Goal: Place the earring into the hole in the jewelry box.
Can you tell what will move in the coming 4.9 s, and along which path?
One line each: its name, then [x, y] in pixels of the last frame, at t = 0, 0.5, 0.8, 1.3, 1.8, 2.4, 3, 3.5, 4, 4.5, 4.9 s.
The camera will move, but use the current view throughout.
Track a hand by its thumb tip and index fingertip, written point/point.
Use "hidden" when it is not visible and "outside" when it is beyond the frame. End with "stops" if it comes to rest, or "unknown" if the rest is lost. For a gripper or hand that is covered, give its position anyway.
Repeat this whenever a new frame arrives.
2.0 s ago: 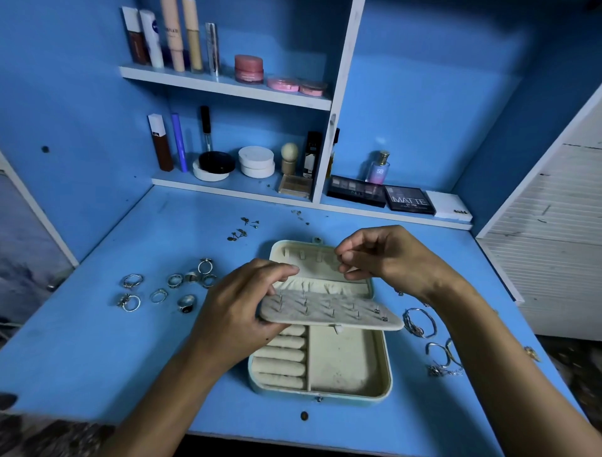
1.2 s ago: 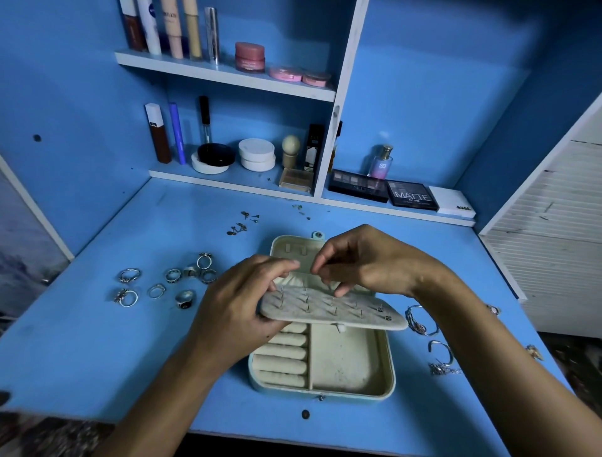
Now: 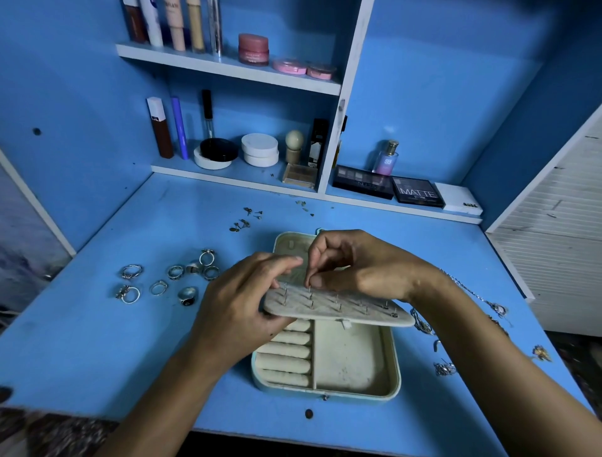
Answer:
cream earring panel of jewelry box: [339, 307] [339, 307] [338, 308] [338, 307] [337, 308] [338, 308] [338, 309] [338, 288] [337, 259] [329, 254] [326, 260]
left hand: [298, 293]/[297, 256] [293, 294]/[298, 257] [302, 295]/[296, 255] [296, 292]/[295, 257] [303, 285]/[296, 257] [302, 284]/[295, 257] [290, 291]/[294, 255] [304, 284]/[282, 252] [318, 267]/[284, 222] [299, 255]/[288, 216] [283, 251]/[283, 238]
right hand: [311, 283]/[312, 274] [311, 282]/[311, 273] [312, 286]/[313, 276] [315, 285]/[309, 273] [313, 286]/[297, 270] [310, 291]/[291, 270] [312, 290]/[297, 271] [361, 218]/[358, 226] [401, 216]/[377, 221] [393, 220]/[365, 224] [382, 226]/[364, 246]

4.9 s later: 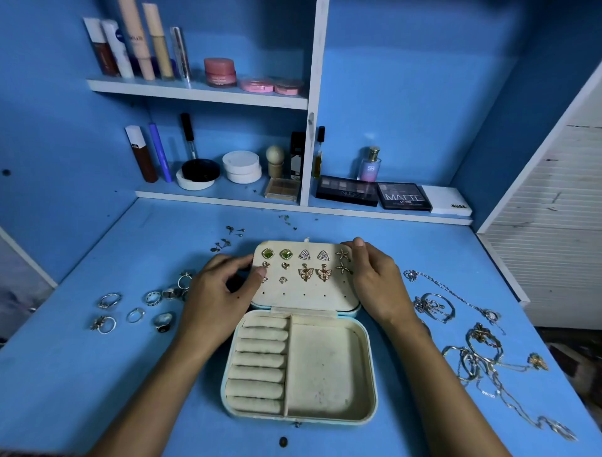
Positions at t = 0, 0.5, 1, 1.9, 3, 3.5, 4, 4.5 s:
small gold stud earring: [215, 249] [217, 247] [218, 245] [240, 235] [293, 270] [303, 283] stops
left hand: [260, 270]/[259, 256] [239, 253]/[240, 245] [217, 245]/[212, 239] [237, 236]/[239, 232] [290, 271]/[297, 266] [299, 287]/[307, 283] [300, 286]/[301, 276] [301, 277]/[298, 270]
right hand: [359, 238]/[345, 258] [359, 237]/[348, 264] [354, 238]/[346, 268] [303, 265]/[339, 248] stops

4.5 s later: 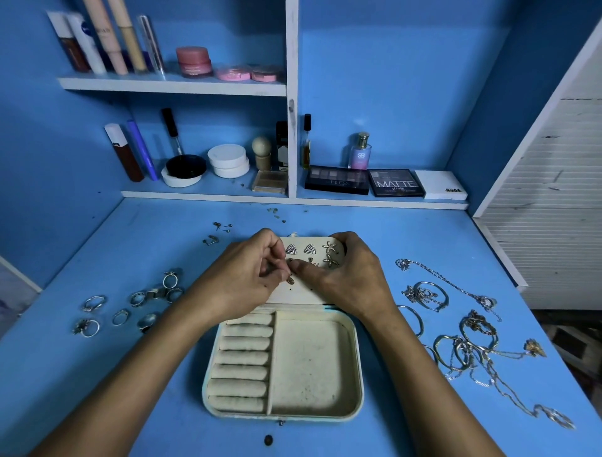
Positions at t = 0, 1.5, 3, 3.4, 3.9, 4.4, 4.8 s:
cream earring panel of jewelry box: [293, 270] [291, 271] [291, 271] [288, 268] [289, 269] [294, 317] [293, 322]
tiny earring back: hidden hidden [276, 213] [306, 209] [339, 215] [321, 252] [320, 266]
left hand: [286, 271]/[282, 264] [294, 272]/[279, 233] [296, 270]/[276, 234] [290, 270]/[276, 230] [293, 280]/[263, 228] [272, 295]/[254, 308] [260, 302]/[255, 320]
right hand: [290, 260]/[327, 240] [296, 254]/[323, 240] [277, 208]/[277, 213] [309, 210]/[308, 210] [343, 218]/[338, 211] [327, 255]/[318, 249] [326, 272]/[318, 268]

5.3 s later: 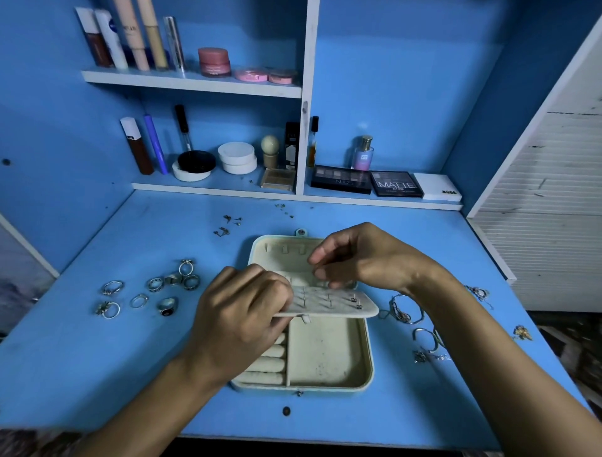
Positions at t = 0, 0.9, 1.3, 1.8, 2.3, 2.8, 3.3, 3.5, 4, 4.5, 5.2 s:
tiny earring back: [314, 270] [306, 283] [304, 285] [303, 287] [303, 289] [302, 286] [302, 288] [302, 289] [302, 285] [300, 291] [301, 290]
right hand: [323, 274]/[313, 267] [313, 280]/[299, 270] [310, 284]/[296, 271] [310, 283]/[296, 274] [309, 287]/[295, 277] [309, 284]/[297, 272] [310, 285]/[296, 275] [310, 289]/[296, 279] [313, 280]/[294, 269] [304, 291]/[291, 274] [305, 288]/[295, 275]

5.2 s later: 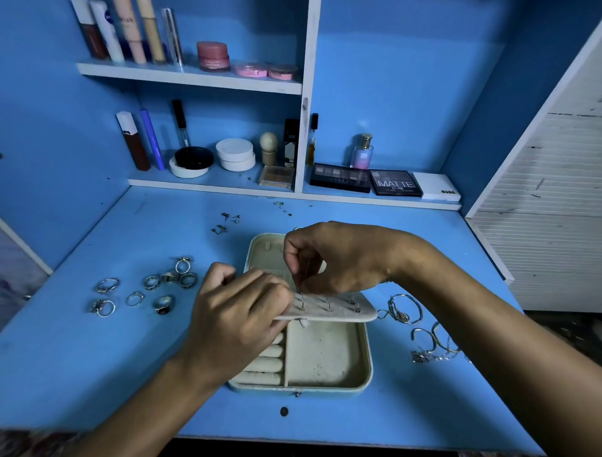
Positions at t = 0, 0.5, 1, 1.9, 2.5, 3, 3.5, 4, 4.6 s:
cream earring panel of jewelry box: [313, 305] [313, 300] [304, 255] [301, 257] [303, 260] [299, 259] stops
small gold stud earring: hidden hidden hidden hidden hidden hidden [227, 223] [221, 224] [270, 201]
left hand: [278, 277]/[276, 303] [286, 276]/[279, 296] [308, 265]/[285, 222] [276, 242]/[262, 220] [259, 241]/[261, 226] [256, 241]/[253, 246] [256, 231]/[254, 243] stops
right hand: [304, 287]/[294, 275] [307, 260]/[295, 250] [371, 216]/[355, 225] [356, 229]/[341, 238] [348, 228]/[350, 257] [281, 208]/[278, 210] [226, 219]/[224, 219] [220, 219]/[220, 222] [273, 203]/[270, 202]

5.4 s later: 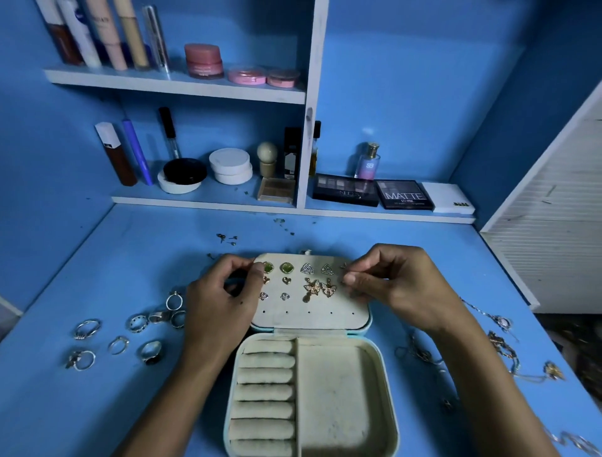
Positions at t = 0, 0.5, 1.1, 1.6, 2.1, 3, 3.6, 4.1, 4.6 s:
small gold stud earring: [343, 272] [350, 277] [344, 293] [339, 301] [333, 298] [331, 297] hidden hidden hidden
left hand: [259, 265]/[260, 271] [280, 273]/[265, 240] [322, 272]/[291, 250] [333, 282]/[294, 251] [333, 282]/[293, 251] [313, 246]/[295, 252] [292, 241]/[293, 249] [275, 220]/[278, 225] [279, 225]/[284, 221]
right hand: [347, 278]/[352, 279] [364, 274]/[357, 274] [348, 298]/[345, 295] [341, 304]/[352, 290] [333, 298]/[357, 281] [344, 274]/[355, 238] [328, 292]/[340, 255] stops

